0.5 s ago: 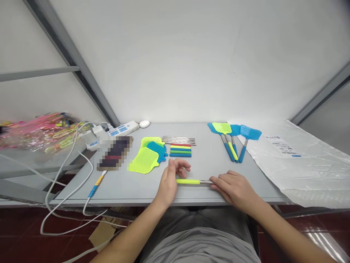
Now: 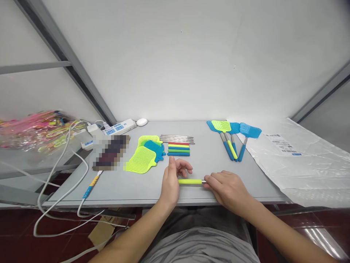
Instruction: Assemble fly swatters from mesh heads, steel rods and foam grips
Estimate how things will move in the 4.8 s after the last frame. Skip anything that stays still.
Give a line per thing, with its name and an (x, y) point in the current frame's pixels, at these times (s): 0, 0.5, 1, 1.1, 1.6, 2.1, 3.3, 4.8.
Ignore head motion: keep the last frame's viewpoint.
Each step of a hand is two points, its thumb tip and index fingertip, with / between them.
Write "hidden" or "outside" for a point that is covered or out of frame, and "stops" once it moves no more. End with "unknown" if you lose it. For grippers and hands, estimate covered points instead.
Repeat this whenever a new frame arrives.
lime foam grip: (190, 182) (188, 179) (123, 195) (117, 195) (116, 193) (152, 178) (183, 175) (185, 177)
telescopic steel rod: (205, 182) (202, 176) (115, 159) (104, 163) (104, 162) (164, 162) (199, 164) (203, 170)
lime mesh swatter head: (141, 160) (141, 160) (141, 160) (137, 164) (165, 172) (200, 176) (208, 179) (236, 161)
blue mesh swatter head: (154, 150) (154, 150) (154, 150) (151, 151) (159, 161) (159, 160) (147, 154) (147, 154)
left hand: (171, 157)/(191, 170) (194, 172)/(195, 178) (118, 168)/(129, 183) (106, 171)/(119, 185) (107, 169)/(119, 181) (160, 175)/(162, 170) (190, 172)/(185, 176) (191, 178)/(186, 183)
right hand: (206, 183)/(208, 186) (204, 178)/(204, 177) (150, 171)/(142, 152) (136, 187)/(131, 165) (168, 210)/(160, 190) (202, 205)/(202, 190) (204, 191)/(207, 172) (233, 164)/(232, 174)

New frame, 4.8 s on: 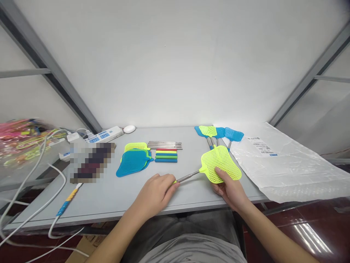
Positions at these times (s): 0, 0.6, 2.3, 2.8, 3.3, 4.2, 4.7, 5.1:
telescopic steel rod: (189, 176) (189, 178) (189, 178) (191, 181) (195, 182) (196, 178) (203, 184) (200, 181)
lime mesh swatter head: (220, 165) (221, 166) (220, 169) (222, 168) (228, 169) (241, 165) (258, 172) (256, 170)
left hand: (177, 184)/(173, 190) (177, 186)/(172, 190) (181, 184)/(181, 179) (183, 187)/(182, 187) (187, 189)/(187, 187) (174, 186)/(173, 190) (184, 190)/(180, 193) (171, 188)/(169, 189)
right hand: (216, 168)/(216, 178) (215, 169)/(217, 174) (210, 175)/(210, 176) (209, 178)/(213, 183) (208, 178)/(214, 190) (221, 171)/(221, 179) (213, 174)/(207, 182) (215, 174)/(210, 180)

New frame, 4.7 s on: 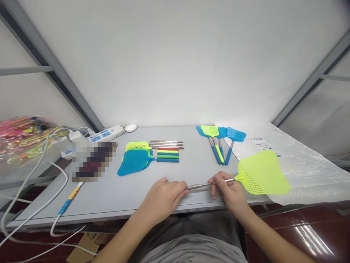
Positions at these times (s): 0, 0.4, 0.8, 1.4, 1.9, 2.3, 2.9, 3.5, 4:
lime foam grip: hidden hidden (143, 201) (177, 231) (171, 245) (129, 208) (120, 186) (138, 180) (136, 183)
telescopic steel rod: (205, 185) (202, 181) (200, 182) (191, 182) (201, 184) (208, 176) (197, 177) (212, 178) (212, 180)
lime mesh swatter head: (262, 174) (261, 172) (256, 162) (206, 133) (228, 134) (295, 142) (278, 163) (277, 174) (276, 176)
left hand: (185, 191)/(182, 193) (172, 188)/(170, 189) (181, 191)/(182, 194) (186, 190)/(193, 201) (197, 192)/(198, 207) (173, 195)/(175, 199) (171, 182)/(181, 178) (166, 177)/(174, 177) (170, 178)/(178, 180)
right hand: (215, 174)/(209, 182) (218, 175)/(212, 181) (196, 182)/(190, 187) (192, 170)/(192, 183) (207, 166)/(203, 181) (252, 156)/(240, 165) (240, 167)/(227, 175) (203, 175)/(199, 178) (207, 177)/(201, 179)

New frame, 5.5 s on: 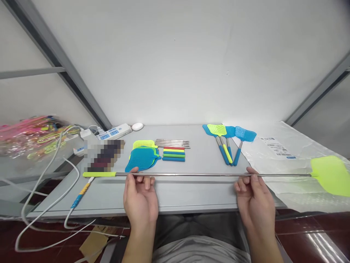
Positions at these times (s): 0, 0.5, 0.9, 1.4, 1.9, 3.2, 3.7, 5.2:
lime foam grip: (100, 174) (98, 177) (101, 178) (104, 175) (130, 180) (117, 177) (122, 182) (232, 185)
telescopic steel rod: (212, 175) (211, 177) (212, 177) (219, 179) (220, 181) (187, 176) (191, 181) (239, 158)
lime mesh swatter head: (332, 175) outside (345, 179) (340, 186) (315, 184) (260, 177) (267, 180) (249, 125)
left hand: (131, 173)/(137, 169) (135, 172)/(138, 178) (128, 175)/(139, 174) (130, 173)/(140, 172) (160, 180)/(168, 178) (142, 173)/(149, 172) (121, 175)/(134, 181) unknown
right hand: (253, 174)/(249, 170) (261, 171)/(254, 179) (261, 173)/(256, 174) (266, 175)/(261, 179) (235, 177)/(230, 180) (243, 170)/(237, 170) (258, 176)/(249, 164) (234, 172)/(226, 159)

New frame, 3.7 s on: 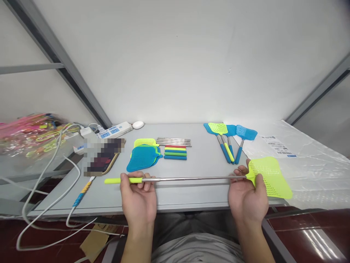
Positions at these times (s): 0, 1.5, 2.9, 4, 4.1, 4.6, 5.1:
lime foam grip: (124, 180) (234, 182) (235, 143) (235, 148) (236, 149) (236, 152) (236, 154)
telescopic steel rod: (194, 179) (240, 156) (239, 133) (240, 136) (240, 136) (239, 137) hidden
lime mesh swatter head: (269, 178) (243, 126) (236, 125) (239, 127) (239, 127) (237, 128) (236, 131)
bunch of assembled fly swatters: (230, 140) (230, 140) (234, 131) (232, 135) stops
right hand: (260, 173)/(251, 162) (237, 170)/(229, 157) (237, 174)/(233, 167) stops

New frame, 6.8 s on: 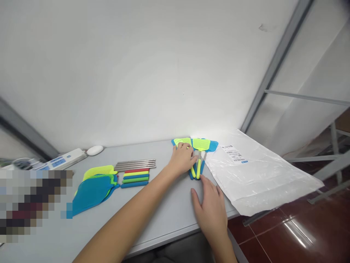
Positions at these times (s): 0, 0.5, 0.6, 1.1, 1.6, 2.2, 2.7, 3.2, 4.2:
blue foam grip: (135, 184) (133, 191) (133, 190) (129, 199) (131, 202) (136, 202) (138, 225) (143, 229) (139, 228)
telescopic steel rod: hidden hidden hidden hidden (138, 165) (137, 150) (181, 213) (177, 219) (174, 219)
left hand: (197, 157)/(193, 158) (122, 195)/(125, 194) (119, 200)/(123, 196) (118, 207)/(122, 202) (126, 211)/(127, 207) (128, 209)/(135, 206) (132, 220)/(128, 239) (140, 222)/(139, 237) (140, 224)/(145, 225)
right hand: (195, 190)/(200, 177) (181, 199)/(181, 188) (167, 200)/(167, 187) (137, 164)/(138, 165) (136, 163)/(138, 163) (140, 153)/(143, 153) (188, 219)/(182, 212) (187, 223)/(180, 214) (183, 221)/(181, 219)

